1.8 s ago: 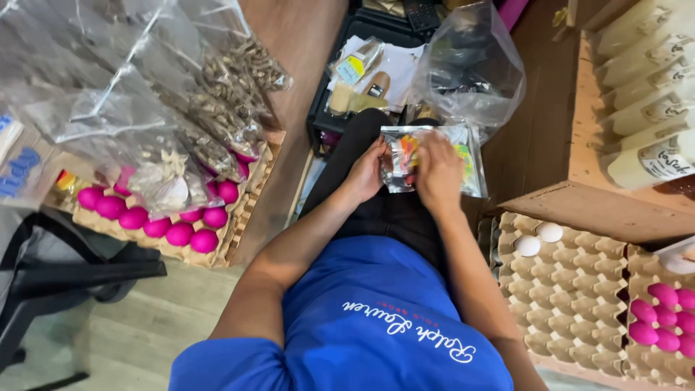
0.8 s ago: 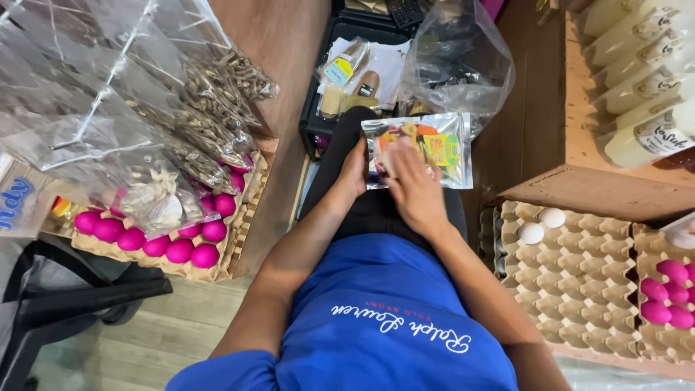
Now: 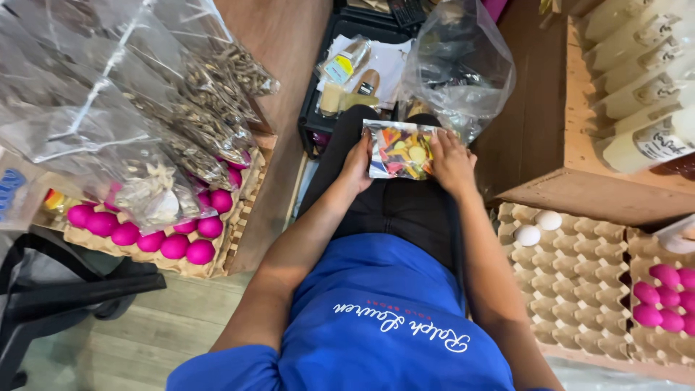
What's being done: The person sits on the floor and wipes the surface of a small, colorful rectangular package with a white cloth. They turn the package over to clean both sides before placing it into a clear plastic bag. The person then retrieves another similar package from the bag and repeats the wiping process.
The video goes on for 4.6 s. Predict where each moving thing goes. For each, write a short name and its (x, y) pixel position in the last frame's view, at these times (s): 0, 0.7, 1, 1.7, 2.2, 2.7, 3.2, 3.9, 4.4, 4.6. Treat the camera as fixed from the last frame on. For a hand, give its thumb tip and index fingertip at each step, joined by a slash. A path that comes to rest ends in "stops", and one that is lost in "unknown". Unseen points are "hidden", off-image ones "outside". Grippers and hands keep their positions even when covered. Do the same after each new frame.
colorful foil snack pouch: (414, 151) (414, 154) (418, 156) (417, 156) (419, 159) (418, 158) (404, 159) (400, 163) stops
small white cloth: (445, 135) (428, 176) (410, 182) (407, 165) (386, 144) hidden hidden hidden (388, 160) (384, 157)
left hand: (375, 121)/(387, 136) (375, 131)/(389, 136) (374, 133)/(389, 138) (376, 128)/(390, 133) (378, 131)/(390, 135) (379, 131)/(393, 135) (369, 131)/(381, 137) (358, 138)/(371, 140) stops
right hand: (427, 138)/(430, 129) (416, 209)/(425, 180) (406, 208)/(412, 183) (387, 204)/(391, 176) (371, 182)/(377, 146) (416, 189)/(430, 162) (433, 178)/(444, 162) (432, 205)/(440, 182) (376, 181)/(394, 152) (376, 175)/(389, 148)

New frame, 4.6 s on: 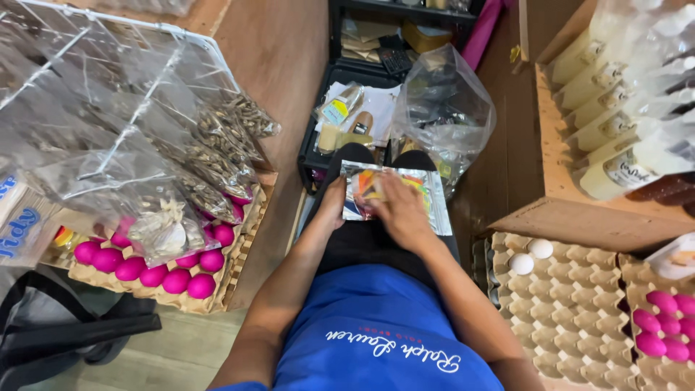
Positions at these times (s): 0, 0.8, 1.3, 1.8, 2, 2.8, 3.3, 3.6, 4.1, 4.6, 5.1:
colorful foil snack pouch: (393, 197) (394, 200) (394, 200) (393, 198) (393, 197) (389, 194) (387, 195) (395, 192) (412, 204) (412, 201) (411, 193)
small white cloth: (375, 188) (362, 187) (372, 206) (383, 225) (409, 224) hidden hidden (428, 212) (420, 206) (413, 200) (405, 194)
left hand: (352, 170)/(366, 175) (354, 172)/(367, 174) (354, 174)/(366, 177) (356, 174)/(368, 182) (355, 176)/(367, 184) (352, 170)/(365, 175) (354, 170)/(367, 176) (356, 165)/(369, 167) (410, 246)/(425, 240) (372, 238)/(377, 204) (380, 192)/(385, 201)
right hand: (368, 205)/(379, 180) (357, 186)/(360, 169) (373, 182)/(380, 174) (392, 237)/(378, 225) (415, 236)/(409, 227) (426, 222)/(433, 204) (419, 189)/(420, 179) (428, 219)/(419, 203) (410, 198)/(404, 193) (420, 200)/(417, 184) (407, 202)/(412, 189)

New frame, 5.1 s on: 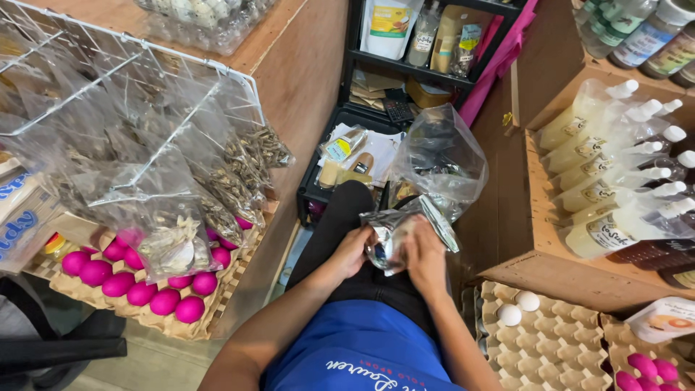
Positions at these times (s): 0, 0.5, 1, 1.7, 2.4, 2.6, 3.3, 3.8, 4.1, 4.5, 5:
colorful foil snack pouch: (408, 232) (408, 236) (405, 236) (401, 245) (397, 244) (397, 244) (396, 242) (400, 243) (396, 241) (400, 240) (391, 241)
small white cloth: (403, 232) (371, 220) (421, 220) (435, 224) (433, 225) (444, 252) (437, 247) (359, 259) (421, 258) (379, 217) (432, 241)
right hand: (404, 240)/(409, 228) (365, 224)/(365, 218) (415, 229)/(417, 219) (428, 229)/(429, 218) (433, 231)/(430, 222) (441, 265)/(441, 248) (432, 259)/(430, 243) (360, 271)/(355, 268) (422, 270)/(420, 265) (369, 244)/(363, 229) (428, 263)/(431, 248)

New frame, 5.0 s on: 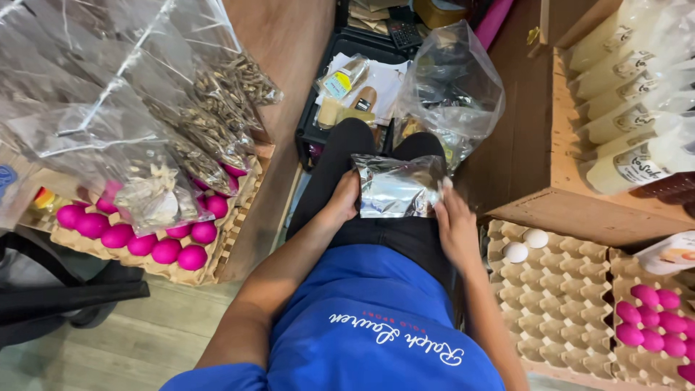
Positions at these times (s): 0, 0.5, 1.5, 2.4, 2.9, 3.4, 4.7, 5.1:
colorful foil snack pouch: (400, 187) (404, 188) (399, 168) (408, 198) (404, 197) (408, 199) (407, 197) (416, 200)
small white cloth: (445, 186) (438, 153) hidden hidden hidden hidden (470, 228) (479, 226)
left hand: (375, 164)/(386, 169) (375, 163)/(386, 172) (396, 154)/(396, 133) (460, 223)/(464, 188) (459, 228)/(463, 194) (459, 228)/(462, 195) (457, 232)/(461, 197) (374, 193)/(351, 156)
right hand: (440, 210)/(443, 193) (422, 158)/(424, 151) (394, 197)/(410, 155) (481, 237)/(469, 223) (472, 197)/(484, 174) (471, 240)/(491, 212) (459, 227)/(475, 207) (470, 225)/(490, 216)

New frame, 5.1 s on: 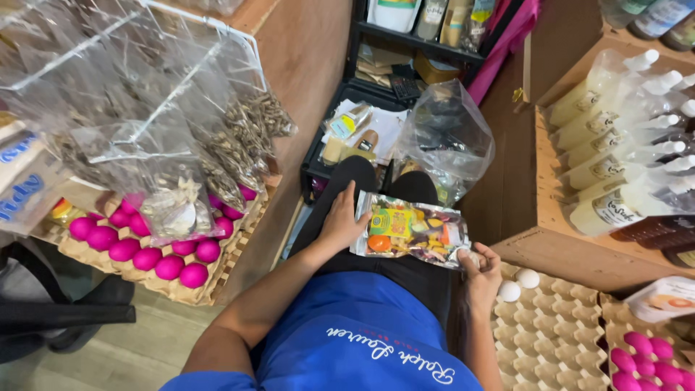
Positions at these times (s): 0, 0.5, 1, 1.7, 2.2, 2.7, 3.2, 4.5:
small white cloth: (469, 258) (427, 224) (447, 220) (373, 224) (403, 200) (447, 222) (390, 200) (442, 241)
left hand: (371, 221)/(352, 187) (386, 209)/(390, 209) (376, 202)/(389, 209) (374, 194)/(389, 205) (389, 219)/(394, 216) (390, 214)/(394, 215) (391, 215)/(394, 218) (386, 210)/(386, 220)
right hand: (461, 257)/(480, 249) (417, 238)/(415, 224) (425, 240)/(438, 219) (365, 259)/(366, 233) (379, 222)/(390, 202) (445, 232)/(455, 223) (379, 210)/(384, 199) (445, 266)/(436, 252)

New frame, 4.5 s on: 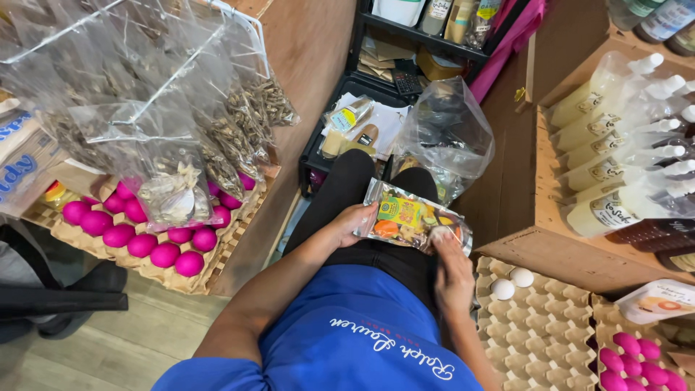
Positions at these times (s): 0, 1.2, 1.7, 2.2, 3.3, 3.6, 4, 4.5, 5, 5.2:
small white cloth: (441, 236) (402, 195) (464, 247) (472, 231) (483, 228) (419, 198) (443, 200) (412, 187) (422, 195) (410, 186)
right hand: (443, 260)/(434, 246) (391, 204)/(398, 191) (465, 260)/(467, 242) (473, 251)/(481, 239) (483, 235)/(496, 218) (413, 220)/(406, 200) (428, 214)/(437, 202) (391, 198)/(399, 187) (396, 227)/(411, 206) (389, 209)/(401, 192)

